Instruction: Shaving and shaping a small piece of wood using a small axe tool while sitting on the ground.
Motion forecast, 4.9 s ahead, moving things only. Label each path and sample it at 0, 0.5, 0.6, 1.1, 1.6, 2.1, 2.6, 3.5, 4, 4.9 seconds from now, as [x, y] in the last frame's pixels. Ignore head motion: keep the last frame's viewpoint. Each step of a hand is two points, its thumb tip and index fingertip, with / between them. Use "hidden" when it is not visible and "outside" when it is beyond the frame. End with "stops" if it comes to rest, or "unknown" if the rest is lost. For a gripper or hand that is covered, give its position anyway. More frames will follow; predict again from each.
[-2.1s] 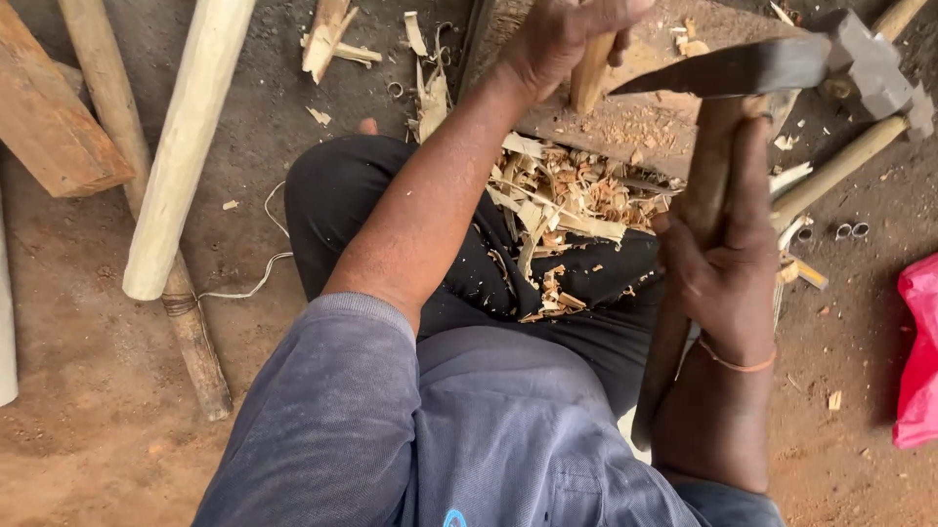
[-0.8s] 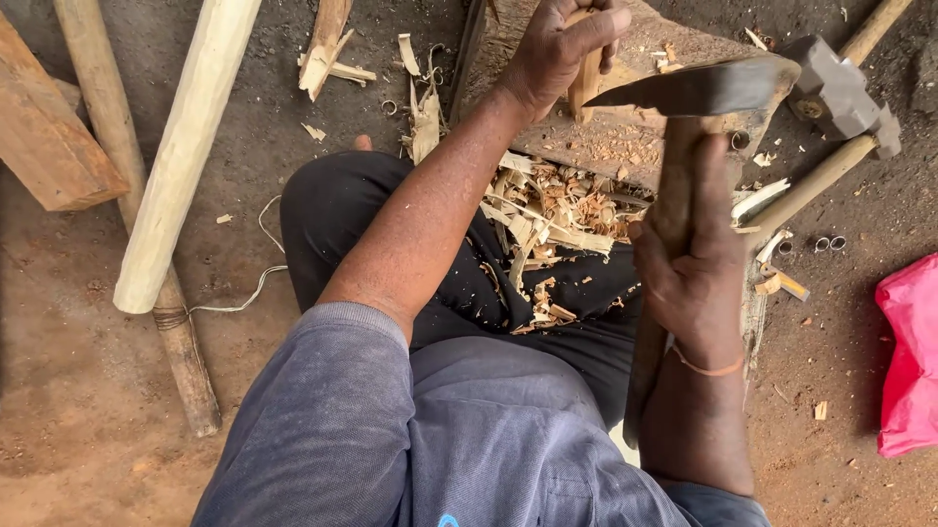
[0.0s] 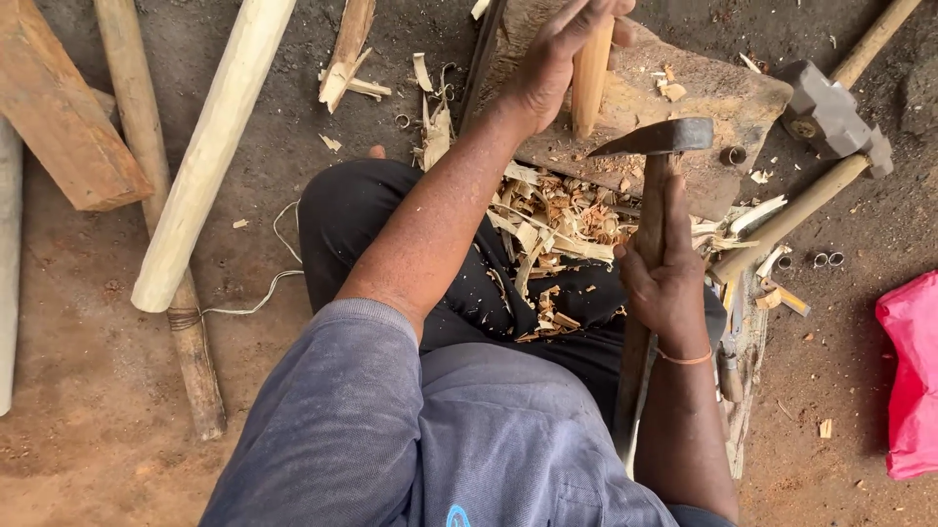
adze (small axe) with wooden handle: [654, 234] [706, 221] [676, 221] [639, 218] [636, 226] [658, 204] [640, 206] [646, 213] [628, 217] [622, 218]
short wooden handle piece: [591, 70] [586, 84] [584, 88] [582, 83] [572, 93] [588, 59] [562, 58] [579, 78] [583, 83] [572, 81]
left hand: [602, 17]/[627, 8] [625, 49]/[612, 54] [625, 48]/[610, 55] [625, 49]/[609, 55] [612, 51]/[597, 56] outside outside [613, 35]/[610, 44] [614, 36]/[615, 53] [587, 4]/[605, 47]
right hand: [625, 251]/[682, 176] [665, 249]/[757, 157] [649, 249]/[714, 154] [640, 236]/[711, 142] [611, 235]/[659, 151] [634, 225]/[660, 148] [610, 230]/[644, 141] [620, 232]/[692, 144] [613, 234]/[662, 150] [607, 235]/[651, 150]

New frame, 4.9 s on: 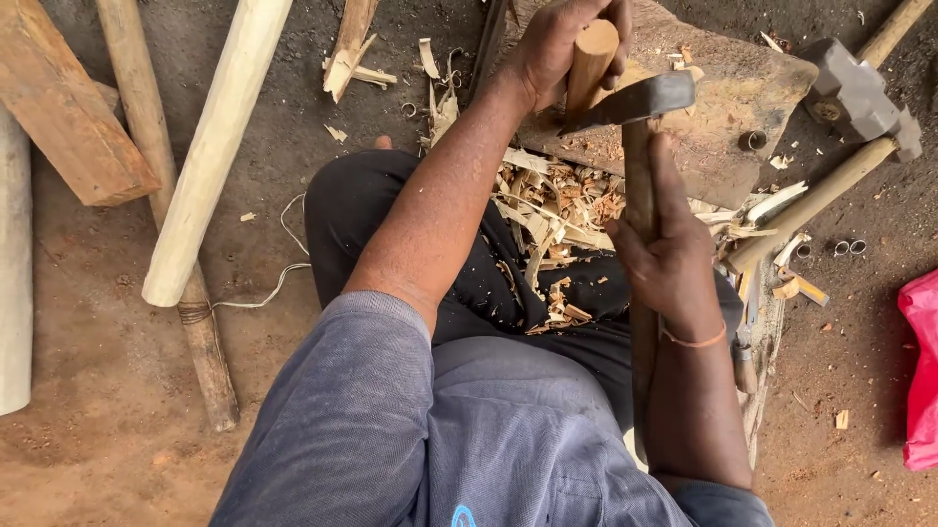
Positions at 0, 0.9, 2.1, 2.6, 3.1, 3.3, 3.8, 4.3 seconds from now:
adze (small axe) with wooden handle: [640, 209] [655, 226] [911, 365] [708, 348] [704, 343] [699, 342] [705, 346] [707, 342]
short wooden handle piece: [588, 70] [578, 76] [667, 43] [781, 95] [768, 67] [766, 95] [701, 103] [777, 79]
metal ferrule ring: [752, 141] [752, 141] [752, 141] [752, 141] [752, 141] [735, 137] [698, 130] [726, 144]
left hand: outside/[622, 35] outside/[603, 36] [675, 75]/[677, 21] [779, 125]/[790, 66] [764, 99]/[786, 49] [763, 124]/[768, 80] [670, 133]/[682, 103] [799, 109]/[800, 84]
right hand: [624, 227]/[671, 140] [621, 237]/[669, 143] [825, 325]/outside [658, 338]/[730, 287] [656, 336]/[722, 285] stops

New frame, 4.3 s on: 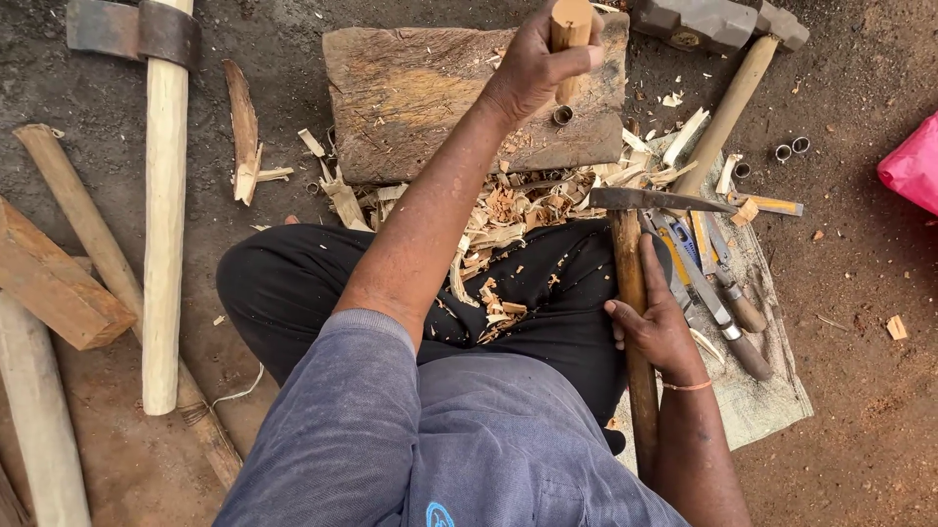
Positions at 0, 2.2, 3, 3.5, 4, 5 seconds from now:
adze (small axe) with wooden handle: [632, 293] hidden [722, 360] [659, 393] stops
short wooden handle piece: [569, 47] [618, 77] [492, 86] [415, 105] [432, 124] [440, 40]
small hammer with wooden handle: [730, 108] [730, 108] [730, 108] [730, 108] [809, 114] [633, 134]
metal ferrule ring: [563, 114] hidden [503, 135] hidden hidden hidden
left hand: [599, 60]/[593, 41] [624, 103]/[628, 53] [505, 32]/[503, 46] [446, 105]/[428, 94] [459, 132]/[448, 113] [478, 56]/[456, 25]
right hand: [605, 307]/[646, 234] [872, 260]/outside [695, 361]/[753, 314] [709, 217]/[759, 180] [779, 151]/[772, 141] [861, 252]/[898, 200]

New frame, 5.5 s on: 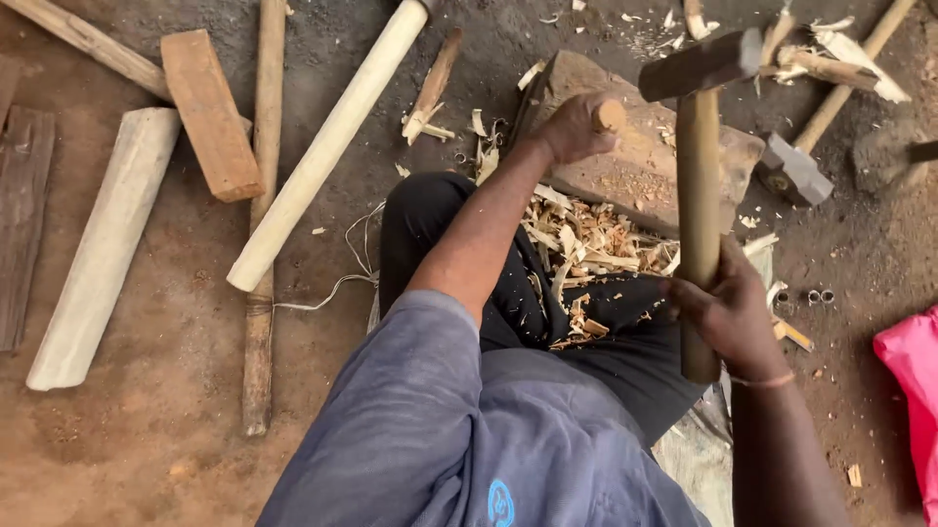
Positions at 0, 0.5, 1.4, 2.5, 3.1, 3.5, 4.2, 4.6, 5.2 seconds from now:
short wooden handle piece: [607, 117] [610, 105] [586, 81] [603, 131] [614, 136] [620, 136] [613, 141] [617, 138] [619, 135]
small hammer with wooden handle: [699, 198] [686, 247] [668, 310] [710, 221] [697, 231] outside [661, 225] [838, 263] [870, 314]
metal ferrule ring: hidden hidden hidden [607, 128] [620, 131] [626, 132] stops
left hand: [614, 135]/[614, 121] [617, 130]/[632, 94] [578, 92]/[571, 82] [622, 144]/[614, 127] [629, 141]/[617, 130] [636, 139]/[618, 120] [635, 148]/[615, 124] [635, 143]/[613, 127] [637, 134]/[616, 118]
right hand: [666, 282]/[681, 243] [875, 357]/[894, 328] [642, 364]/[658, 332] [682, 267]/[696, 235] [672, 279]/[691, 262] [862, 283]/[885, 291] [675, 261]/[701, 250] [727, 272]/[762, 252] [723, 277]/[763, 259]

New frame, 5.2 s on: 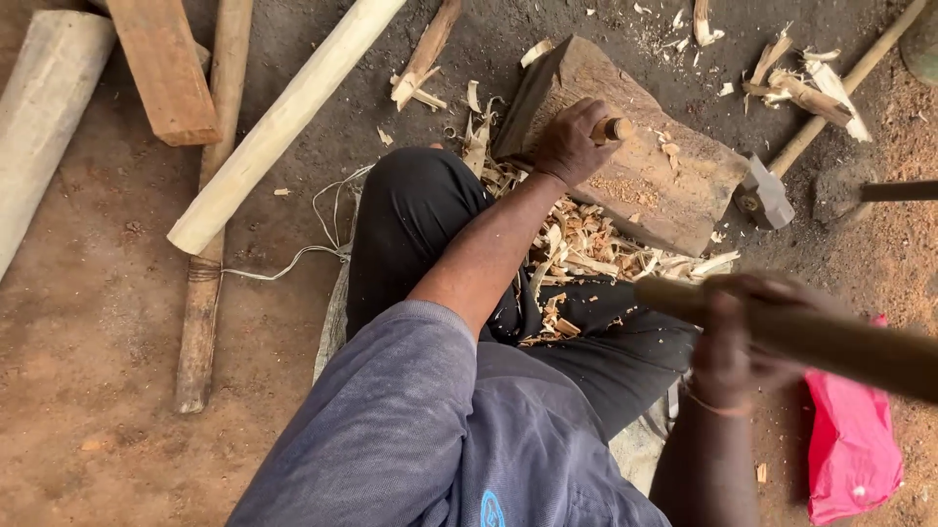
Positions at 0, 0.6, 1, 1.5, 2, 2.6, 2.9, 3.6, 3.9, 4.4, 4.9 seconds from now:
short wooden handle piece: [605, 133] [610, 135] [608, 135] [609, 136] [607, 132] [605, 135] [604, 140] [603, 142] [606, 142] [609, 148] [587, 142]
small hammer with wooden handle: [835, 340] [764, 271] [877, 357] [859, 342] [812, 273] [862, 313] [643, 240] [826, 309] [728, 260] [646, 252] [636, 266]
metal ferrule ring: [614, 130] [618, 132] [617, 132] [616, 133] [614, 128] [611, 133] [612, 135] [612, 140] [612, 141] [616, 146] [595, 134]
left hand: [622, 135]/[606, 115] [622, 139]/[605, 117] [623, 140]/[604, 120] [626, 142]/[610, 116] [626, 140]/[609, 117] [630, 137]/[609, 114] [624, 149]/[609, 124] [622, 147]/[607, 126] [621, 153]/[607, 124] [621, 156]/[608, 130] [611, 156]/[601, 129]
right hand: [702, 288]/[745, 277] [670, 282]/[685, 277] [806, 317]/[880, 295] [772, 330]/[811, 286] [725, 304]/[741, 261] [770, 302]/[771, 286] [641, 274]/[660, 248] [740, 317]/[749, 296] [672, 271]/[697, 246] [627, 274]/[641, 255] [617, 277]/[639, 252]

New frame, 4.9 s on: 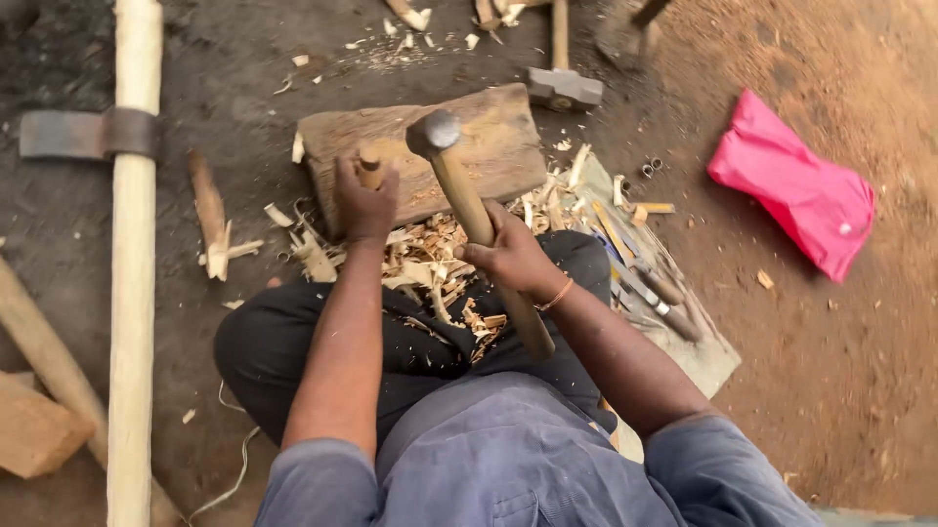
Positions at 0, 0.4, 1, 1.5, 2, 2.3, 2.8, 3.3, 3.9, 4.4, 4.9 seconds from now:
adze (small axe) with wooden handle: hidden [614, 407] [614, 407] [614, 407] [614, 407] [614, 407] [614, 407] [646, 394] [707, 365] [597, 234] [419, 171]
short wooden handle piece: [369, 170] [436, 197] [469, 247] [465, 281] [354, 229] [349, 231] [335, 233] [334, 244] [295, 225] [371, 181] hidden
small hammer with wooden handle: [478, 227] [500, 222] [505, 230] [519, 246] [511, 234] [587, 199] [566, 217] stops
metal ferrule ring: [369, 160] [431, 148] hidden hidden [369, 268] [363, 269] [349, 269] [357, 276] [327, 250] [382, 209] hidden
left hand: [396, 163]/[370, 152] [403, 160]/[454, 154] [454, 198]/[442, 213] [461, 295]/[447, 270] [329, 180]/[351, 193] [334, 184]/[348, 196] [320, 184]/[330, 199] [311, 199]/[316, 208] [249, 186]/[273, 192] [364, 143]/[369, 152] unknown
right hand: [461, 252]/[466, 218] [499, 273]/[506, 213] [471, 281]/[483, 262] [461, 295]/[458, 278] [505, 254]/[498, 188] [572, 204]/[583, 147] [578, 253]/[592, 230] [592, 380]/[615, 354] [631, 362]/[633, 343] [572, 254]/[570, 196] [491, 251]/[491, 182]

